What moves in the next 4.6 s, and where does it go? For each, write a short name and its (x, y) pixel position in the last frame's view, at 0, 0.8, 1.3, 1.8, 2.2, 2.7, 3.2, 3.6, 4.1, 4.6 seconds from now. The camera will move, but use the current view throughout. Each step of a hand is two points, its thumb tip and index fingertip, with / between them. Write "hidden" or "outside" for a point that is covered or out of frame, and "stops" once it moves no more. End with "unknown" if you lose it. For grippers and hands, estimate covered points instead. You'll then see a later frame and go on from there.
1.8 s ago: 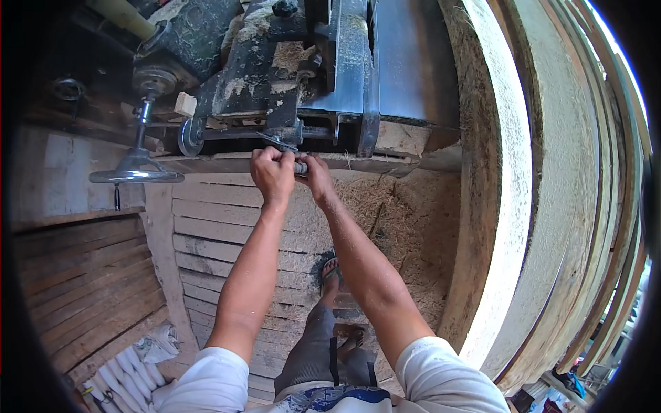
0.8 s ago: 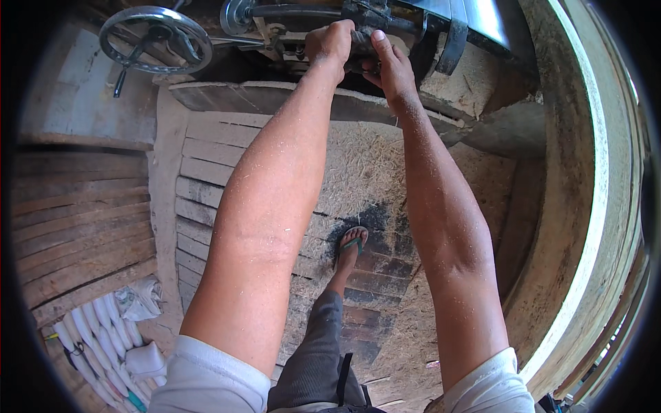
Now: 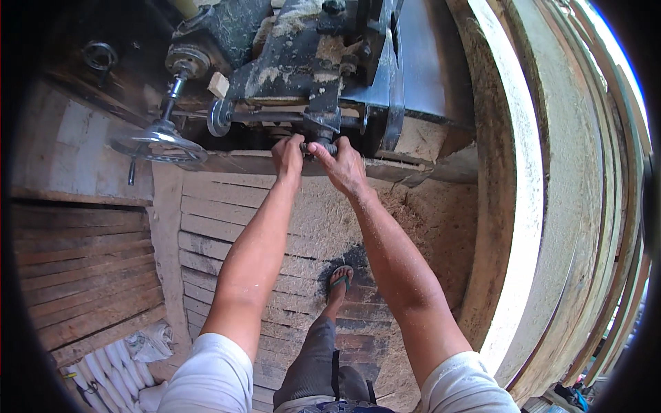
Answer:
long wooden beam: (511, 181) (497, 190) (426, 337) (389, 405) (374, 408) outside outside outside outside outside
left hand: (301, 135)/(306, 140) (331, 265)/(314, 247) outside outside outside outside outside outside outside outside
right hand: (311, 147)/(336, 151) (463, 388)/(464, 382) (403, 412)/(386, 409) outside outside outside outside outside unknown

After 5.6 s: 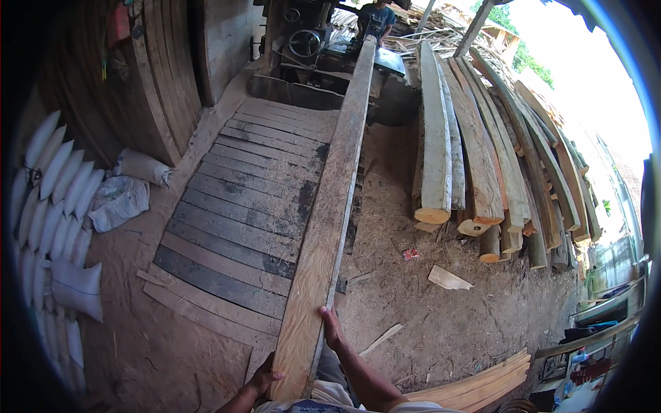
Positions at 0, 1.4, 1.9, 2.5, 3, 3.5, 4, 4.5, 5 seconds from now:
long wooden beam: (333, 201) (356, 91) (359, 79) (362, 65) (367, 56) (368, 46) (369, 51) (368, 45) (368, 45)
left hand: (283, 378)/(283, 352) (325, 181)/(321, 181) (341, 135)/(335, 141) (352, 98)/(347, 107) (360, 74)/(355, 83) (360, 67)/(357, 76) (356, 64)/(354, 70) (358, 74)/(352, 79) (349, 79)/(342, 84)
right hand: (323, 308)/(323, 296) (350, 151)/(352, 156) (361, 120)/(356, 128) (367, 97)/(360, 106) (371, 82)/(365, 92) (373, 80)/(371, 85) (371, 66)/(370, 69) (372, 82)/(369, 84) (387, 94)/(385, 97)

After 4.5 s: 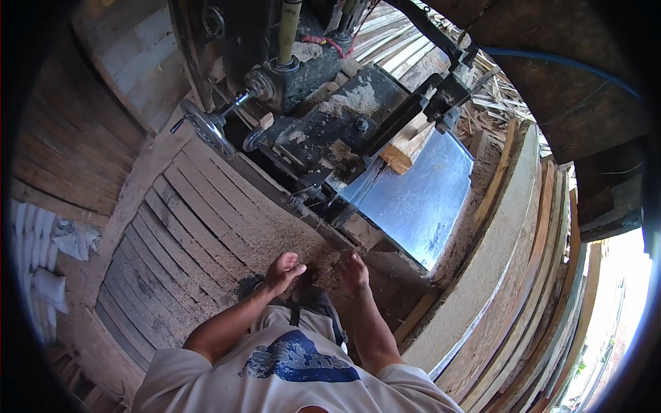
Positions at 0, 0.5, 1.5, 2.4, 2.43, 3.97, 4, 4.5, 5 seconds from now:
long wooden beam: (415, 134) (415, 134) (344, 277) (212, 408) outside outside outside outside outside
left hand: (303, 267)/(295, 257) (262, 290)/(257, 276) (257, 379)/(266, 369) outside outside outside outside stops
right hand: (353, 256)/(350, 251) (363, 298)/(358, 296) (269, 378)/(283, 359) outside outside outside outside outside outside

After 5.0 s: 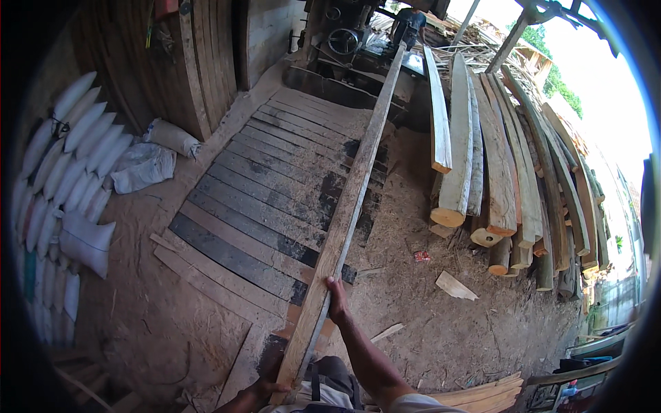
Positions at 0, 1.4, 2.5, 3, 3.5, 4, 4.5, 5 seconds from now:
long wooden beam: (353, 196) (393, 51) (402, 37) (406, 26) (404, 48) (422, 35) stops
left hand: (286, 388)/(290, 373) (368, 159)/(360, 160) (391, 87)/(384, 94) (395, 70)/(393, 75) (394, 72)/(390, 80) (386, 90)/(380, 95) (365, 109)/(358, 114) (363, 114)/(354, 118)
right hand: (331, 279)/(330, 268) (383, 124)/(375, 130) (397, 80)/(390, 85) (397, 79)/(396, 85) (403, 77)/(402, 84) (404, 99)/(399, 108) (422, 124)/(413, 133) (408, 126)/(402, 135)

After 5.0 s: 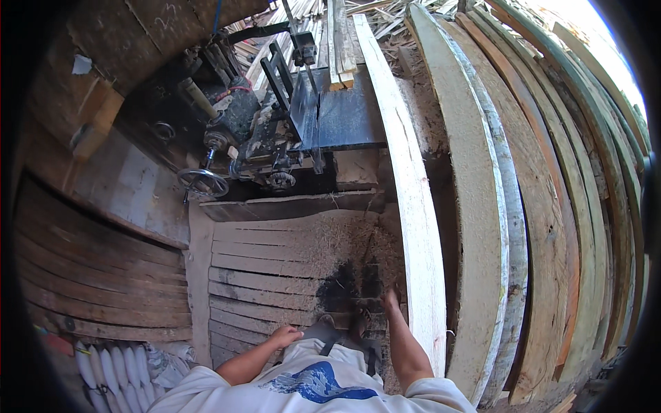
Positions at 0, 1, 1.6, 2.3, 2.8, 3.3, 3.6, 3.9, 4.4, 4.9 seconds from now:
long wooden beam: (341, 43) (350, 266) outside outside hidden hidden hidden hidden outside outside
left hand: (303, 336)/(298, 336) (293, 389)/(294, 386) outside outside unknown
right hand: (393, 278)/(391, 283) (365, 344)/(375, 332) outside outside outside outside outside outside outside outside

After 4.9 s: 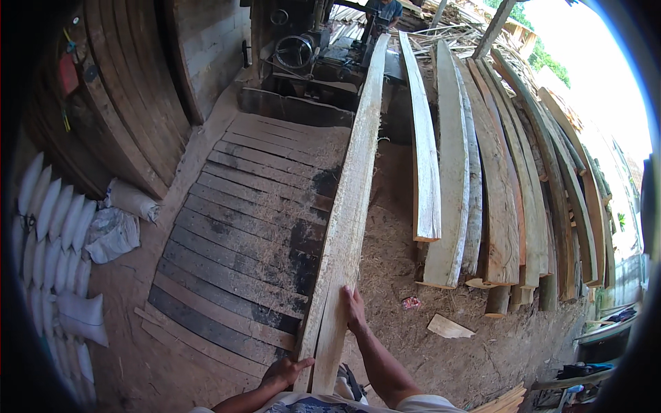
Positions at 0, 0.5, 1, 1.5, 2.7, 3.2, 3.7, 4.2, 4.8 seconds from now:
long wooden beam: (352, 196) (368, 100) (376, 63) (375, 42) (383, 29) (383, 29) (390, 82) (399, 102) (399, 102)
left hand: (312, 362)/(308, 362) (330, 266)/(328, 272) (352, 181)/(350, 190) (366, 117)/(361, 127) (342, 111)/(332, 116) (359, 81)/(353, 88) (385, 146)/(375, 157) (352, 76)/(345, 74) (339, 80)/(339, 82)
right hand: (347, 287)/(346, 281) (361, 202)/(359, 203) (374, 139)/(371, 143) (378, 108)/(377, 110) (388, 130)/(392, 132) (387, 139)/(390, 146) (396, 117)/(402, 127) (412, 187)/(423, 197) (351, 83)/(348, 88)

